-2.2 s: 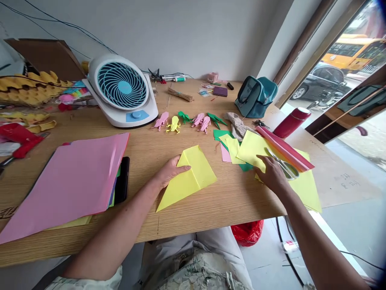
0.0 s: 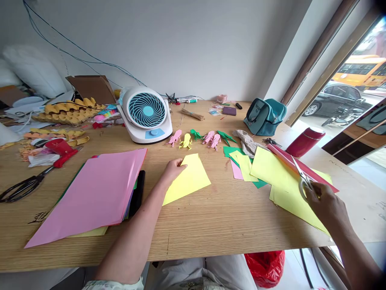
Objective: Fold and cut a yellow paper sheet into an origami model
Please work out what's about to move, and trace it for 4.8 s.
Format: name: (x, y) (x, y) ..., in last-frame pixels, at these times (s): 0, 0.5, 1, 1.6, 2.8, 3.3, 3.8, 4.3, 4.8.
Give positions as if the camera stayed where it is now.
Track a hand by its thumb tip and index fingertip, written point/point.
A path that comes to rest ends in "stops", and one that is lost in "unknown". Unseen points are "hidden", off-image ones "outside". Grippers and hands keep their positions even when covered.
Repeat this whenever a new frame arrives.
folded yellow paper sheet: (188, 179) (200, 179) (202, 180) (205, 179) (222, 185) (227, 213) (232, 208) (232, 211) (228, 210)
white-handled scissors: (305, 181) (230, 165) (227, 174) (229, 174) (272, 255) (263, 284) (262, 281) (262, 277) (262, 277)
left hand: (192, 165)/(188, 164) (198, 166)/(198, 165) (200, 166)/(199, 166) (192, 160)/(190, 164) (221, 190)/(223, 189) (233, 216)/(229, 204) (237, 247)/(235, 216) (229, 246)/(234, 231) (219, 221)/(210, 209)
right hand: (302, 186)/(303, 182) (223, 174)/(225, 172) (216, 183)/(221, 176) (217, 183)/(222, 176) (269, 259)/(257, 260) (262, 282)/outside (258, 277)/outside (261, 273)/(249, 289) (265, 266)/(249, 287)

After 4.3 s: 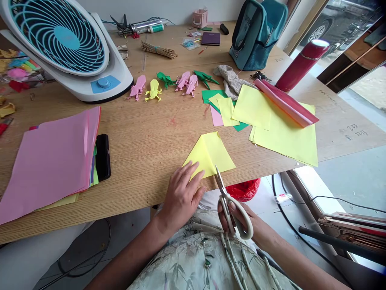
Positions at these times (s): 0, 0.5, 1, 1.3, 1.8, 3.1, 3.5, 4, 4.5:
folded yellow paper sheet: (205, 158) (203, 158) (205, 166) (206, 169) (205, 178) stops
white-handled scissors: (229, 204) (229, 203) (235, 207) (237, 212) stops
left hand: (202, 188)/(206, 175) (194, 169)/(184, 160) (205, 172)/(199, 165) (206, 179)/(204, 170) (210, 179)/(203, 182) stops
right hand: (228, 201)/(219, 212) (232, 196)/(219, 212) (234, 204)/(224, 214) (235, 213)/(227, 217) (234, 214)/(227, 221) (234, 219)/(231, 224) stops

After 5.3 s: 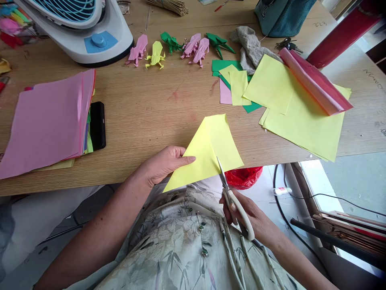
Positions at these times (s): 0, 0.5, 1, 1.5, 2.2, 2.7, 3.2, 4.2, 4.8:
folded yellow paper sheet: (203, 155) (202, 154) (201, 156) (201, 156) (201, 160) (201, 159) (201, 160) (202, 165) (201, 167)
left hand: (204, 160)/(198, 164) (203, 160)/(198, 164) (203, 159)/(198, 163) (201, 159)/(200, 163) (202, 164)/(203, 165) (201, 166)/(201, 165) (202, 165)/(201, 167) (204, 169)/(204, 171) (201, 170)/(203, 171)
right hand: (225, 203)/(224, 208) (226, 202)/(224, 207) (227, 200)/(223, 208) (227, 201)/(225, 210) (224, 197)/(220, 205) (224, 195)/(222, 205) (223, 194)/(221, 204) (221, 192)/(219, 201) (220, 192)/(216, 200)

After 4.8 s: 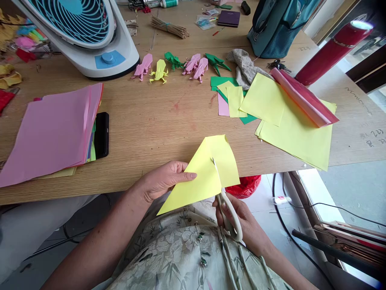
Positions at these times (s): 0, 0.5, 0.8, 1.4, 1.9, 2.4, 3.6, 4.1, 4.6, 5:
folded yellow paper sheet: (201, 176) (201, 177) (201, 178) (200, 181) (200, 183) (199, 184) stops
left hand: (201, 179)/(203, 180) (202, 179)/(203, 180) (204, 181)/(203, 183) (204, 169)/(202, 178) (212, 166)/(206, 173) (211, 168)/(204, 174) (211, 161)/(204, 174) (212, 161)/(205, 173) (214, 160)/(208, 172) (213, 159)/(208, 171)
right hand: (219, 200)/(216, 209) (218, 200)/(213, 208) (219, 200)/(215, 209) (219, 201)/(216, 209) (217, 201)/(216, 213) (216, 198)/(220, 214) (214, 201)/(218, 212) (216, 199)/(219, 212) (215, 197)/(215, 208) (215, 192)/(217, 204)

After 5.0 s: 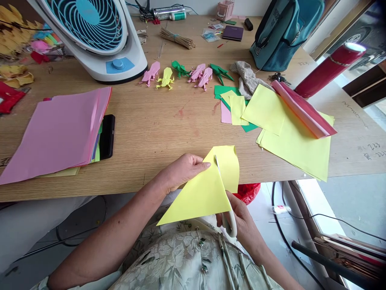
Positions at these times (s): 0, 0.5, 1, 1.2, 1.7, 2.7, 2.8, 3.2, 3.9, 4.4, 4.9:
folded yellow paper sheet: (201, 191) (201, 188) (201, 188) (205, 191) (200, 194) (199, 188) (199, 187) (199, 186) (198, 181) (188, 161) (182, 149)
white-handled scissors: (230, 211) (228, 207) (227, 205) (227, 216) (228, 211) (226, 205) (226, 205) (227, 199) (226, 182) (226, 175) (250, 134)
left hand: (216, 165)/(210, 176) (218, 162)/(210, 173) (218, 157)/(210, 169) (218, 157)/(211, 171) (216, 160)/(211, 172) (216, 155)/(208, 166) (216, 155)/(208, 166) (216, 154)/(208, 163) (217, 150)/(209, 159) (197, 135)/(192, 144) (180, 122)/(181, 128)
right hand: (217, 198)/(218, 210) (216, 195)/(215, 206) (214, 196)/(211, 202) (217, 205)/(212, 202) (213, 199)/(209, 196) (211, 188)/(209, 193) (210, 188)/(209, 192) (210, 188)/(205, 185) (212, 180)/(209, 182) (227, 166)/(218, 182) (250, 142)/(253, 141)

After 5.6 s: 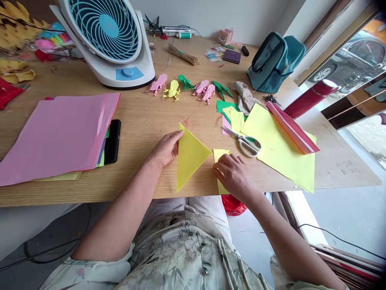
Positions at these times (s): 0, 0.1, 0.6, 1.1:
yellow paper strip: (221, 165) (221, 165) (224, 170) (216, 155)
right hand: (215, 168)/(214, 170) (215, 164)/(214, 167) (226, 181)/(225, 174) (212, 182)/(213, 160)

